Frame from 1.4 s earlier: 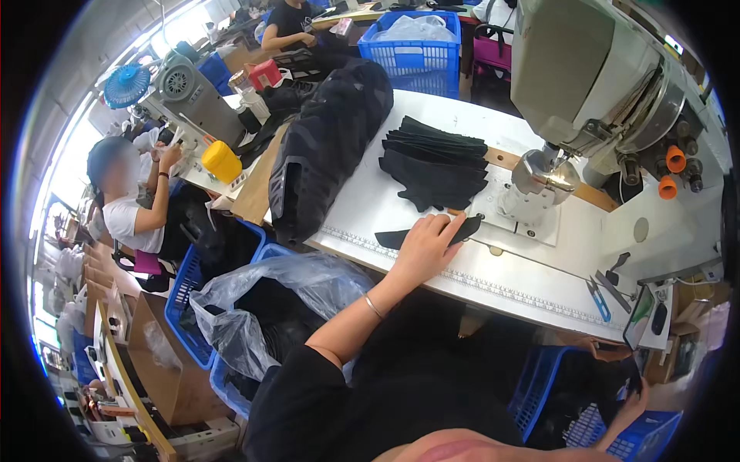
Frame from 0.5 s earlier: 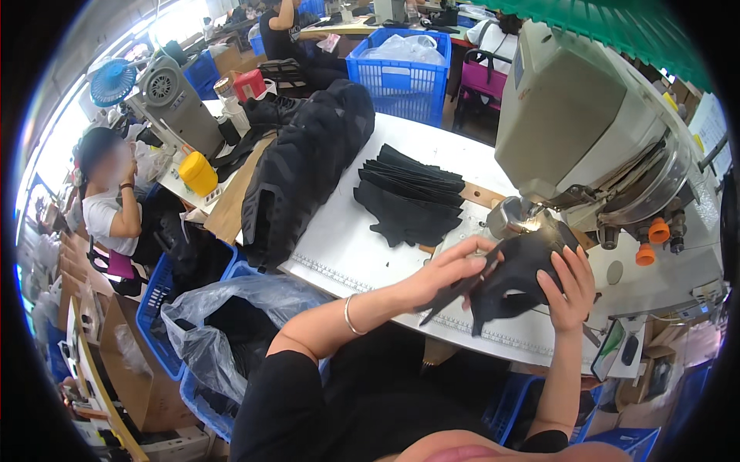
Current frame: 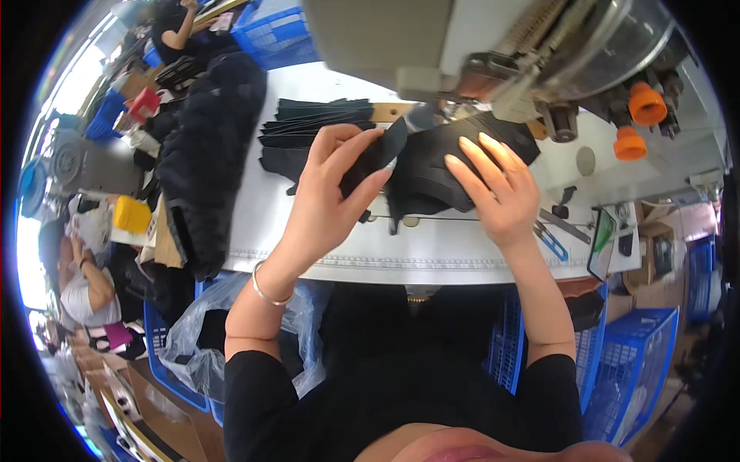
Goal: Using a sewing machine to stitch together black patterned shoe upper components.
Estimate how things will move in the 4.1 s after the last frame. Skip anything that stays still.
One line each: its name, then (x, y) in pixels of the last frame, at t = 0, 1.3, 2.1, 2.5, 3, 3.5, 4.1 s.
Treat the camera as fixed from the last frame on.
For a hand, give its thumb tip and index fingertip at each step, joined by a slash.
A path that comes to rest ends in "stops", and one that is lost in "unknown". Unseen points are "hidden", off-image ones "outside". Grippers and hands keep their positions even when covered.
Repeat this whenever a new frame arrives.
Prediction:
black shoe overlay panel: (370, 159) (406, 151) (407, 148) (403, 149) (419, 144) (418, 141) (422, 138)
black patterned mesh shoe upper: (451, 164) (466, 168) (464, 164) (466, 159) (464, 153) (467, 152) (470, 147)
left hand: (387, 174)/(381, 129) (413, 171)/(436, 151) (421, 161)/(438, 143) (418, 159)/(436, 142) (432, 137)/(434, 126) (426, 149)/(433, 138) (429, 157)/(436, 141)
right hand: (465, 181)/(451, 158) (485, 184)/(468, 156) (494, 179)/(476, 149) (484, 176)/(473, 148) (465, 179)/(459, 156) (466, 181)/(460, 158) (473, 178)/(466, 153)

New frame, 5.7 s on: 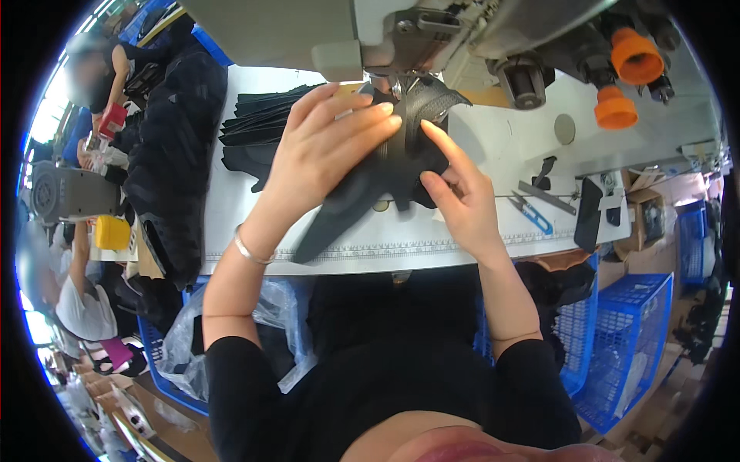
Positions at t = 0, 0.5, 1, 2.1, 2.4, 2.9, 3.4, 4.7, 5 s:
black shoe overlay panel: (368, 179) (383, 180) (388, 182) (389, 168) (384, 160) (398, 135) (386, 133) (367, 133) (368, 131)
black patterned mesh shoe upper: (428, 125) (430, 126) (432, 116) (422, 117) (428, 122) (424, 119) (422, 116) (425, 107) (425, 105)
left hand: (364, 147)/(385, 118) (381, 154)/(395, 145) (384, 158)/(392, 151) (387, 138)/(396, 122) (363, 145)/(388, 115) (397, 161)/(403, 138) (402, 160)/(407, 137) (422, 143)/(412, 122) (425, 128)/(416, 109)
right hand: (421, 183)/(420, 131) (422, 180)/(424, 128) (424, 180)/(427, 132) (430, 150)/(432, 104) (434, 139)/(431, 96) (423, 154)/(432, 103) (432, 154)/(434, 119) (449, 121)/(433, 101) (456, 129)/(439, 105)

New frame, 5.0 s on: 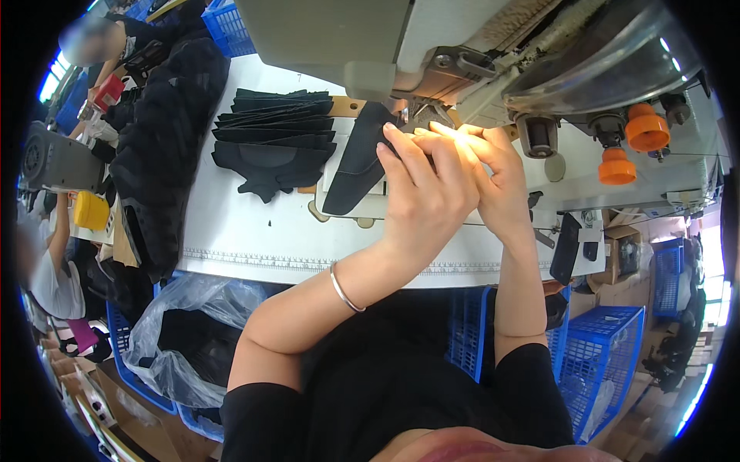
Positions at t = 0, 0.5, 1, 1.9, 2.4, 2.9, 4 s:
black shoe overlay panel: (368, 148) (354, 140) (336, 131) (362, 116) (369, 119) (368, 118) (370, 127)
black patterned mesh shoe upper: (428, 129) (432, 128) (436, 147) (443, 152) (435, 157) (427, 160) (389, 201)
left hand: (424, 153)/(418, 133) (407, 159)/(407, 140) (397, 154)/(400, 137) (402, 162)/(404, 147) (389, 163)/(398, 141) (382, 159)/(387, 142) (373, 136)/(381, 125)
right hand: (455, 157)/(441, 131) (444, 161)/(431, 134) (461, 144)/(444, 122) (472, 152)/(444, 128) (463, 165)/(430, 132) (454, 181)/(430, 140) (444, 172)/(430, 130)

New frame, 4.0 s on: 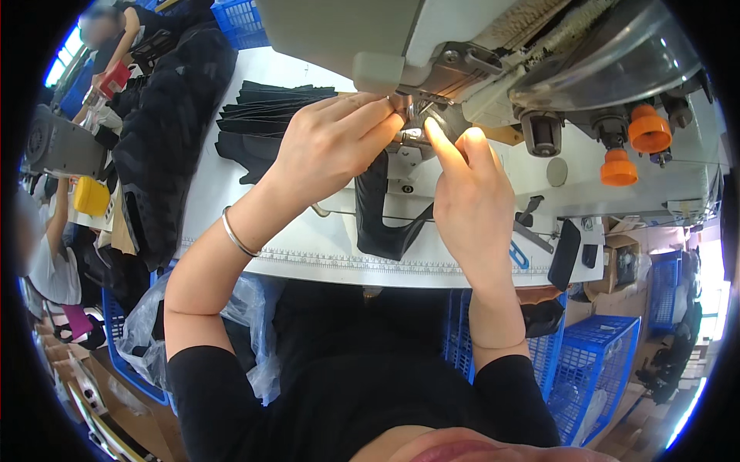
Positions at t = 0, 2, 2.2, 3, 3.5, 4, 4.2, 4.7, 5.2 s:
black shoe overlay panel: (376, 121) (336, 112) (337, 111) (340, 110) (340, 108) (361, 163) (381, 183) (397, 188) (387, 172)
black patterned mesh shoe upper: (391, 196) (425, 170) (427, 170) (426, 170) (425, 168) (409, 168) (423, 156) (431, 161) (427, 151)
left hand: (378, 131)/(387, 120) (384, 149)/(396, 132) (389, 145)/(399, 134) (386, 143)/(396, 131) (387, 145)/(394, 134) (352, 141)/(382, 118) (379, 157)/(398, 138) (385, 164)/(403, 143) (393, 157)/(405, 132)
right hand: (447, 170)/(436, 128) (456, 124)/(462, 120) (456, 124)/(467, 109) (438, 113)/(448, 113) (445, 116)/(441, 108) (410, 192)/(416, 147) (427, 173)/(433, 132) (437, 167)/(438, 130) (432, 165)/(433, 125)

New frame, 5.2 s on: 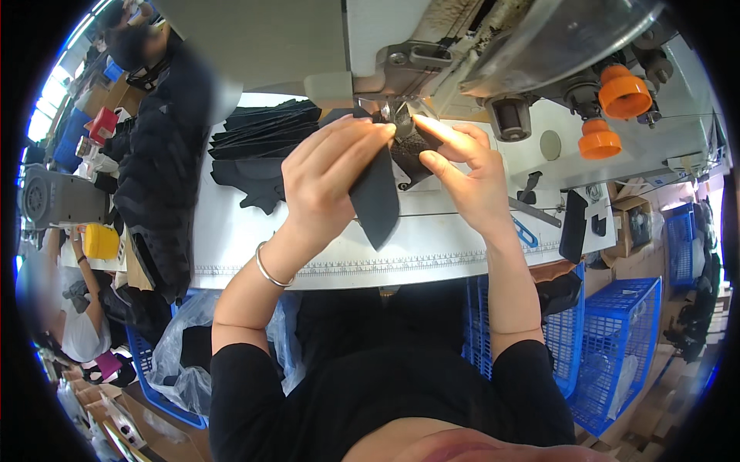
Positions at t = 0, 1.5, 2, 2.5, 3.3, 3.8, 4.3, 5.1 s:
black shoe overlay panel: (376, 176) (381, 187) (381, 168) (366, 130) stops
left hand: (378, 161)/(385, 134) (373, 168)/(390, 148) (390, 250)/(387, 148) (390, 163)/(394, 140) (380, 156)/(390, 133) (374, 160)/(383, 137) (396, 163)/(393, 144) (381, 156)/(384, 137)
right hand: (420, 160)/(415, 121) (415, 182)/(413, 130) (405, 177)/(414, 124) (411, 172)/(424, 119) (398, 169)/(423, 122) (391, 171)/(414, 122) (432, 158)/(424, 129) (438, 146)/(411, 125)

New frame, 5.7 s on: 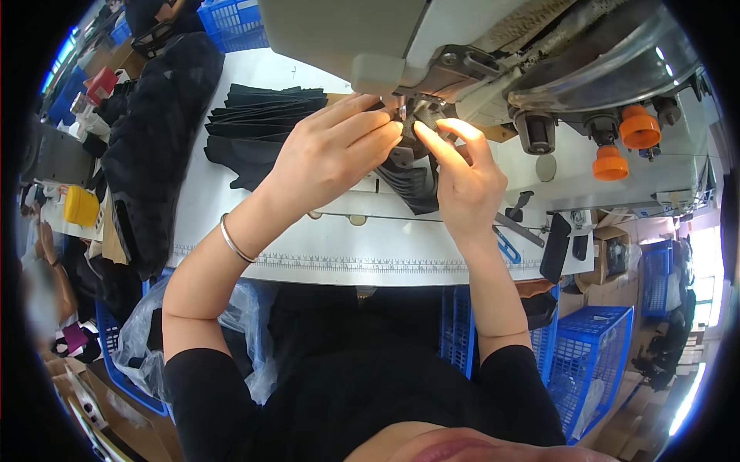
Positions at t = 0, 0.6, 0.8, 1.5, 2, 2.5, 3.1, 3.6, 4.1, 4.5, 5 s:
black shoe overlay panel: (370, 121) (367, 120) (368, 121) (365, 150) (392, 165) (399, 163) (398, 158) (423, 157) (429, 149) (433, 143) (434, 146)
black patterned mesh shoe upper: (414, 167) (414, 171) (413, 171) (405, 169) (424, 163) (430, 162) (433, 163) (406, 125) stops
left hand: (379, 143)/(389, 130) (386, 139)/(387, 130) (384, 138)/(385, 130) (345, 132)/(378, 110) (363, 147)/(384, 128) (369, 142)/(384, 126) (358, 143)/(381, 120) (402, 179)/(399, 143) (423, 173)/(408, 142) (434, 174)/(418, 142) (426, 172)/(413, 142)
right hand: (444, 154)/(418, 127) (451, 146)/(425, 123) (448, 149)/(422, 125) (411, 177)/(405, 148) (419, 157)/(412, 137) (423, 156)/(414, 133) (428, 151)/(418, 129) (440, 145)/(439, 127) (443, 138)/(447, 118) (452, 137)/(451, 117) (461, 139)/(455, 122)

